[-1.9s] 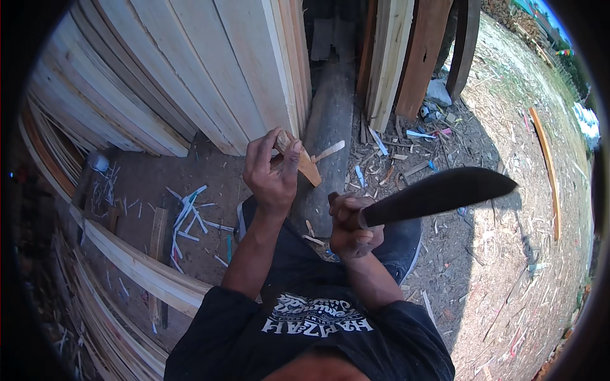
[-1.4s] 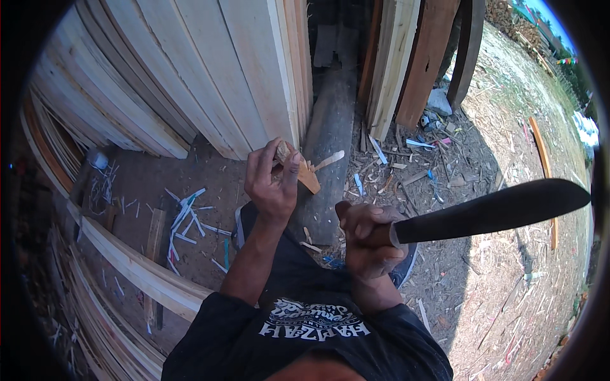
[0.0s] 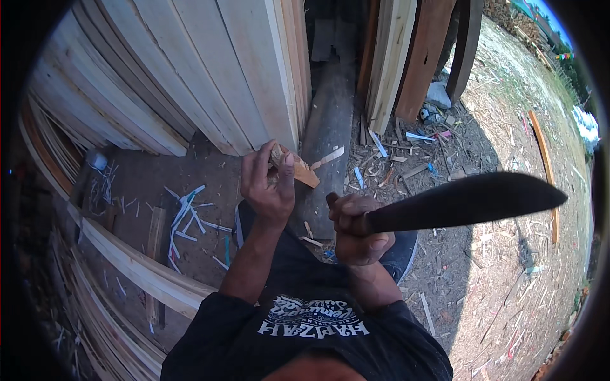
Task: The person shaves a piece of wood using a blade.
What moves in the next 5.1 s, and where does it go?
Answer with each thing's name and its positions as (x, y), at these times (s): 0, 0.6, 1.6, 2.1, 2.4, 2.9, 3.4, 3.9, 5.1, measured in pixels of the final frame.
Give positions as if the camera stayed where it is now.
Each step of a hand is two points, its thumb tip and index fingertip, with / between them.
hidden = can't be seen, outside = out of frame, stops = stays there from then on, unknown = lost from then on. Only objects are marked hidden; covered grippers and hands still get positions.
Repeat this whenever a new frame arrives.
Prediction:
machete with dark blade: (448, 205) (316, 153) (431, 228) (391, 166) (313, 162) (314, 166) (308, 168) (319, 180) (332, 204)
tapered piece of wood: (297, 168) (299, 167) (293, 162) (295, 157) (295, 158) (294, 162) (287, 163) (293, 154) (268, 169)
left hand: (287, 154)/(273, 140) (298, 159)/(283, 143) (288, 152)/(274, 138) (307, 158)/(289, 140) (293, 153)/(277, 136) (285, 155)/(269, 140) (280, 155)/(261, 140) (286, 147)/(269, 132) (214, 155)/(221, 141)
right hand: (362, 219)/(332, 200) (320, 180)/(313, 198) (377, 230)/(341, 204) (365, 215)/(333, 211) (321, 185)/(310, 201) (317, 184)/(311, 200) (312, 182)/(311, 197) (321, 195)/(316, 209) (329, 220)/(329, 228)

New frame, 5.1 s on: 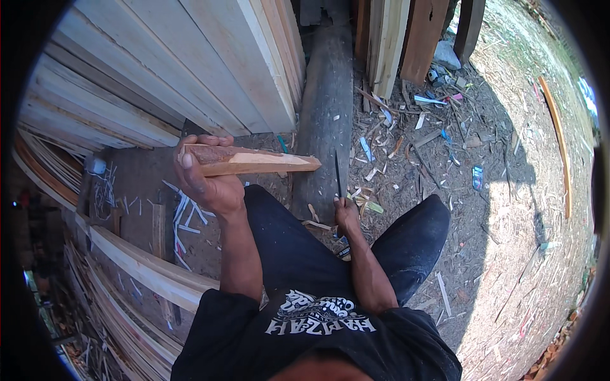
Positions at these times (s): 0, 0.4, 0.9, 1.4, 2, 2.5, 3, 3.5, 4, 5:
machete with dark blade: (338, 181) (383, 92) (330, 150) (373, 84) (323, 141) (330, 158) (330, 160) (320, 135) (335, 106) (385, 156)
tapered piece of wood: (250, 161) (287, 134) (299, 132) (296, 131) (301, 125) (296, 127) (283, 119) (292, 120) (289, 126) (294, 130)
left hand: (181, 157)/(191, 137) (239, 89)/(237, 90) (272, 80)/(266, 77) (264, 75)/(256, 74) (271, 69)/(260, 69) (264, 70)/(257, 69) (246, 71)/(242, 72) (265, 68)/(258, 71) (255, 66)/(249, 68) (264, 73)/(256, 73)
right hand: (336, 199)/(337, 208) (371, 155)/(343, 157) (334, 171)/(334, 183) (369, 173)/(345, 158) (329, 163)/(330, 171) (327, 172)/(333, 181) (337, 170)/(333, 188) (332, 159)/(325, 179) (344, 145)/(333, 158) (349, 181)/(338, 180)

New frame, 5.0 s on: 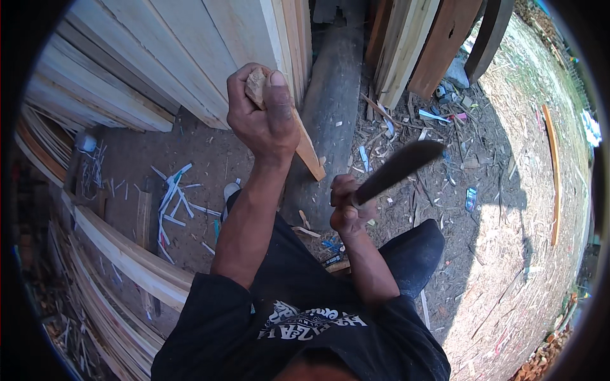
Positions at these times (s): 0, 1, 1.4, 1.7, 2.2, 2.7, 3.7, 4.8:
machete with dark blade: (389, 174) (399, 112) (324, 141) (322, 167) (322, 167) (325, 169) (323, 174) (335, 181)
tapered piece of wood: (301, 141) (300, 151) (295, 153) (303, 152) (308, 154) (309, 155) (295, 154) (299, 159)
left hand: (277, 72)/(266, 70) (272, 85)/(262, 82) (267, 83)/(258, 80) (280, 77)/(265, 72) (274, 83)/(265, 78) (269, 87)/(259, 83) (255, 91)/(250, 86) (267, 81)/(259, 69)
right hand: (349, 197)/(337, 193) (349, 193)/(331, 191) (340, 170)/(329, 188) (322, 187)/(321, 198) (328, 189)/(326, 197) (327, 196)/(324, 201) (328, 197)/(325, 203) (344, 201)/(338, 205)

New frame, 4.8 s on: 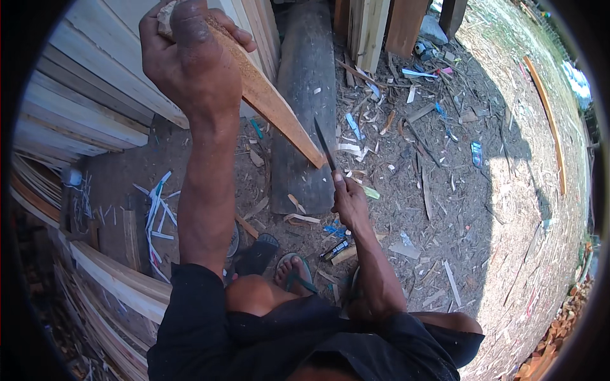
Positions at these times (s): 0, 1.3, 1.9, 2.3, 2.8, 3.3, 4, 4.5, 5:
machete with dark blade: (326, 152) (314, 130) (410, 171) (423, 164) (329, 161) (331, 151) (332, 167) (338, 89) hidden
tapered piece of wood: (262, 95) (244, 97) (247, 94) (239, 96) (242, 95) (241, 103) (245, 71) (261, 77) (298, 90)
left hand: outside (169, 27)/(176, 28) (171, 11)/(180, 14) (163, 16)/(172, 20) (161, 25)/(169, 29) (159, 26)/(166, 30) (163, 16)/(205, 5) (198, 32)/(201, 30) (284, 60)/(258, 52)
right hand: (340, 172)/(335, 180) (329, 164)/(327, 179) (343, 182)/(334, 178) (350, 181)/(335, 179) (338, 186)/(340, 193) (341, 184)/(336, 198) (343, 185)/(338, 199) (352, 149)/(340, 154) (497, 200)/(427, 121)

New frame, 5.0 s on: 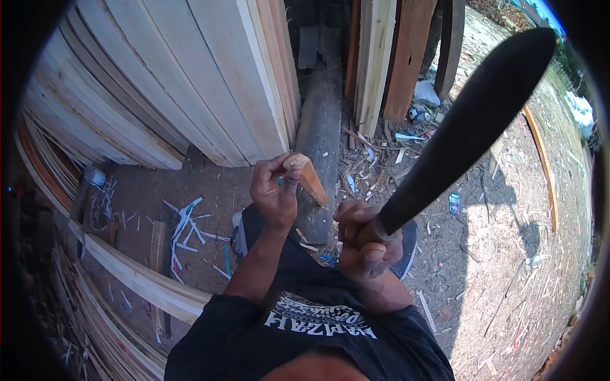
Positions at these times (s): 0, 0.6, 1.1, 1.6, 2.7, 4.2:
machete with dark blade: (457, 143) (505, 223) (368, 136) (365, 126) (334, 153) (336, 166)
tapered piece of wood: (308, 179) (309, 184) (298, 182) (283, 174) (282, 175) (288, 176)
left hand: (303, 168)/(292, 157) (304, 173)/(295, 166) (267, 164)/(265, 157) (250, 154)/(250, 149) (248, 163)/(248, 153) (292, 174)/(285, 151)
right hand: (349, 220)/(345, 198) (393, 257)/(358, 225) (357, 206)/(335, 203) (353, 216)/(336, 202) (340, 199)/(320, 210) (330, 228)/(328, 219)

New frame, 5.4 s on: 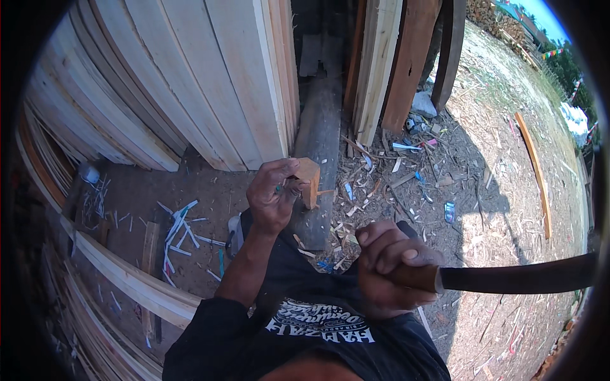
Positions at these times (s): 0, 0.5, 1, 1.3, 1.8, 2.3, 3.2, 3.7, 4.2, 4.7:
machete with dark blade: (500, 279) (317, 149) (313, 167) (385, 154) (324, 124) (324, 122) (290, 165) (286, 165) (286, 165) (294, 156)
tapered piece of wood: (308, 180) (310, 180) (303, 182) (300, 180) (294, 182) (284, 186) (282, 185) (281, 184) (281, 180) (286, 175)
left hand: (307, 186)/(296, 166) (307, 181)/(298, 165) (295, 183)/(287, 168) (295, 183)/(285, 167) (291, 181)/(282, 167) (277, 187)/(267, 172) (279, 188)/(268, 178) (274, 183)/(265, 173) (276, 182)/(268, 169) (280, 173)/(273, 161)
right hand: (397, 260)/(375, 236) (338, 194)/(321, 208) (320, 201)/(317, 218) (338, 229)/(331, 226) (374, 223)/(335, 216) (356, 208)/(333, 224) (298, 212)/(298, 222) (299, 210)/(303, 222) (292, 205)/(295, 216) (306, 196)/(298, 210)

